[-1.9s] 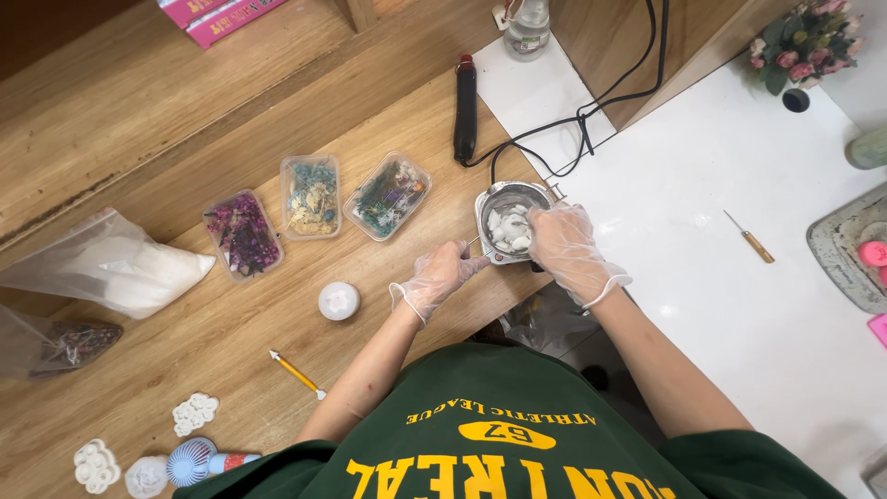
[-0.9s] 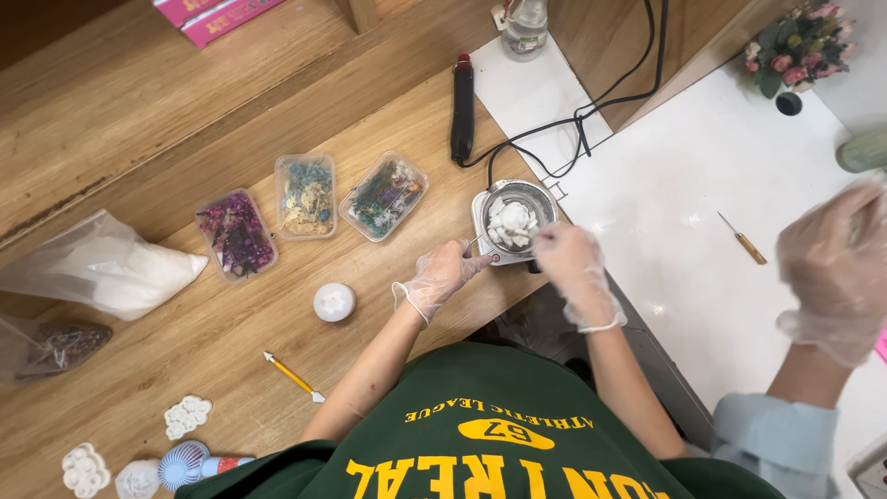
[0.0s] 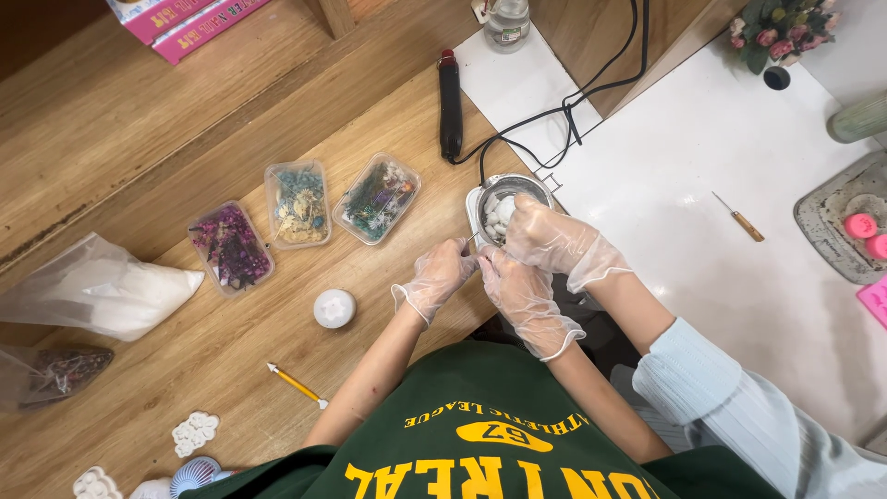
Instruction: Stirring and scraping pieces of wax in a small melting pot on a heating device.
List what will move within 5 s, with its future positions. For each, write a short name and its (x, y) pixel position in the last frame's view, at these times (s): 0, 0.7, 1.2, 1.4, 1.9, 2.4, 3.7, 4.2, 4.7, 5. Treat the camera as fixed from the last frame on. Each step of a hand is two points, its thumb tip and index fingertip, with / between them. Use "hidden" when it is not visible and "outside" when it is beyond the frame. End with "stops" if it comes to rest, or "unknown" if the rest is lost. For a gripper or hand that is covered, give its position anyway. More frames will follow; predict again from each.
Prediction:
thin gold stirring spoon: hidden hidden (544, 221) (544, 221) (545, 203) (540, 209) (524, 219) stops
left hand: (475, 258)/(466, 261) (492, 257)/(464, 268) stops
right hand: (481, 260)/(483, 255) (532, 223)/(524, 224) (573, 210)/(560, 213) (585, 215)/(573, 218) (570, 197)/(563, 196) (558, 199)/(551, 206) (534, 209)/(534, 210) stops

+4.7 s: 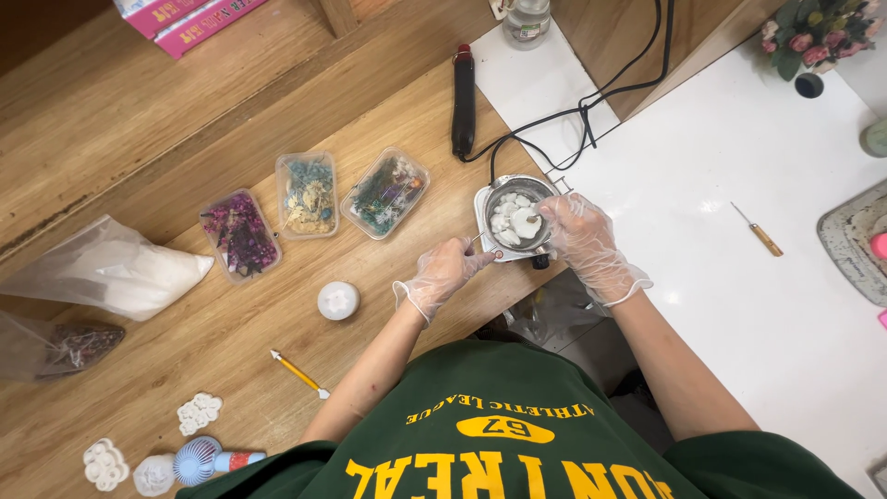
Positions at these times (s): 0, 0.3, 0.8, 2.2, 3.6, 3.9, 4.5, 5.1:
thin gold stirring spoon: (535, 218) (534, 219) (528, 219) (553, 208) (541, 200) (543, 201) (533, 215) (519, 210)
right hand: (546, 210)/(545, 212) (543, 213)/(541, 213) (538, 217)/(538, 218) (569, 198)/(570, 202) (552, 196)/(551, 201) (555, 196)/(553, 197) (554, 197)/(542, 208) (522, 207)/(522, 207)

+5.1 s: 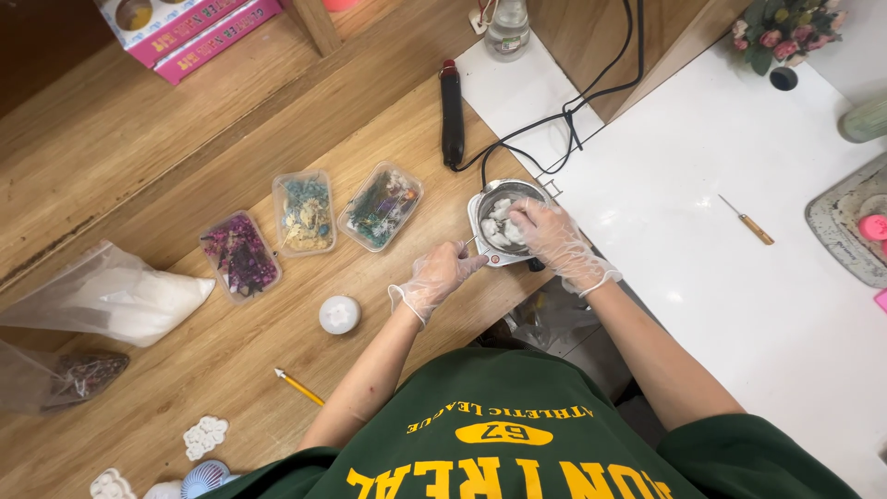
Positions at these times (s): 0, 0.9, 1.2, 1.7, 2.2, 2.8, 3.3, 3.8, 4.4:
thin gold stirring spoon: (511, 215) (520, 225) (517, 227) (516, 227) (523, 229) (534, 201) (546, 205) stops
right hand: (513, 212)/(514, 212) (529, 215)/(531, 217) (525, 215)/(527, 218) (521, 216)/(520, 221) (527, 215)/(527, 222) (550, 189)/(539, 195) (561, 198)/(557, 202) (576, 199)/(560, 205) (572, 197)/(556, 205)

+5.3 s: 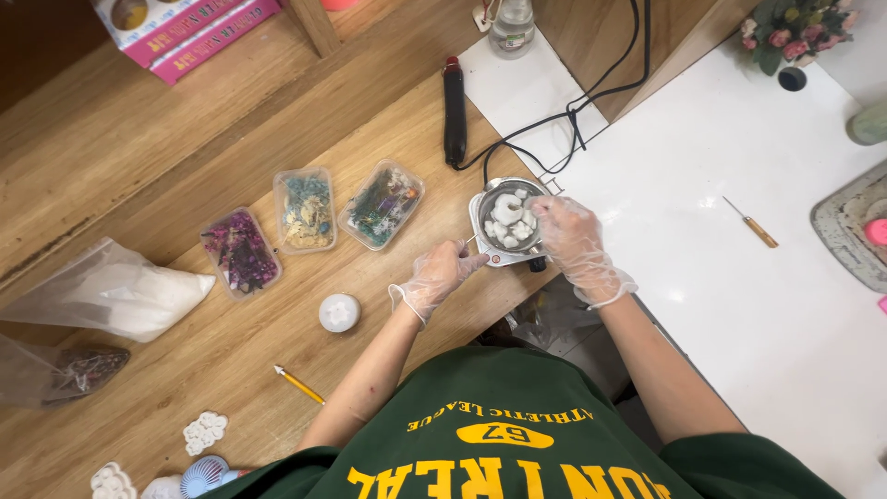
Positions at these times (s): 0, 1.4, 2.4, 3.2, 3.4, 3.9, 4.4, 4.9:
thin gold stirring spoon: (528, 208) (538, 228) (535, 210) (520, 214) (518, 215) (517, 221) (515, 221) (522, 212)
right hand: (536, 206)/(533, 206) (544, 223)/(544, 223) (546, 203)/(540, 207) (523, 213)/(520, 214) (524, 215)/(521, 216) (523, 217)/(518, 217) (520, 219)/(516, 220) (529, 215)/(526, 215)

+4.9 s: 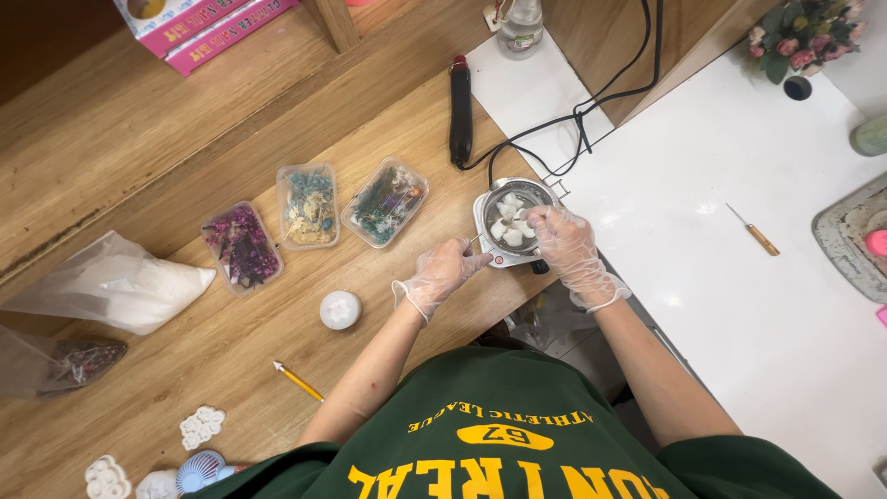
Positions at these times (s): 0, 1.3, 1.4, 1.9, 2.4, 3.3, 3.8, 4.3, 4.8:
thin gold stirring spoon: (525, 213) (536, 205) (535, 203) (530, 209) (537, 213) (529, 212) (550, 220) (526, 219) (548, 213)
right hand: (532, 216)/(529, 216) (544, 204)/(545, 206) (546, 196)/(542, 202) (534, 211)/(534, 211) (543, 204)/(540, 208) (537, 209)/(536, 211) (568, 200)/(561, 211) (544, 204)/(535, 215) (574, 198)/(561, 206)

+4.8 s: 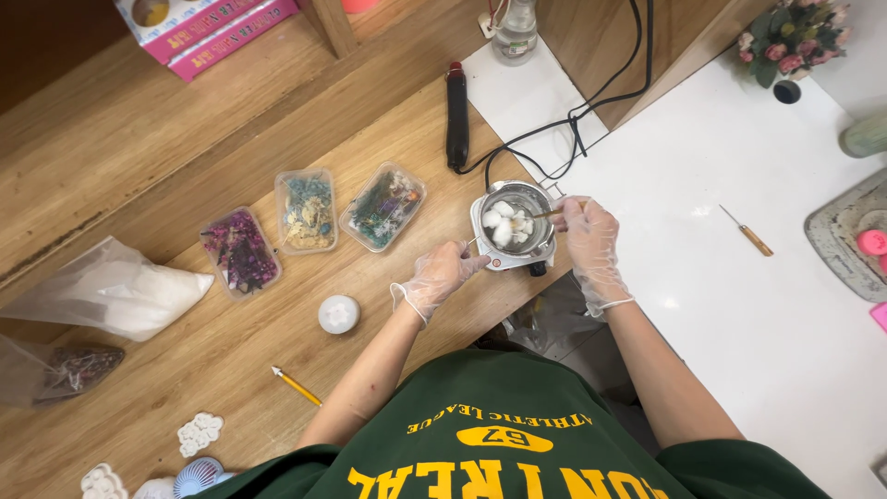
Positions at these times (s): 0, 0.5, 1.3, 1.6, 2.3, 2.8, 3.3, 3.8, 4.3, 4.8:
thin gold stirring spoon: (543, 215) (532, 222) (526, 226) (533, 205) (535, 222) (539, 200) (547, 207) (532, 223) (545, 223) (541, 210)
right hand: (569, 201)/(556, 208) (539, 215)/(536, 217) (533, 215)/(529, 218) (539, 198)/(538, 199) (541, 209)/(538, 216) (548, 194)/(542, 197) (572, 199)/(561, 203) (547, 214)/(539, 220) (569, 205)/(559, 211) (552, 199)/(544, 207)

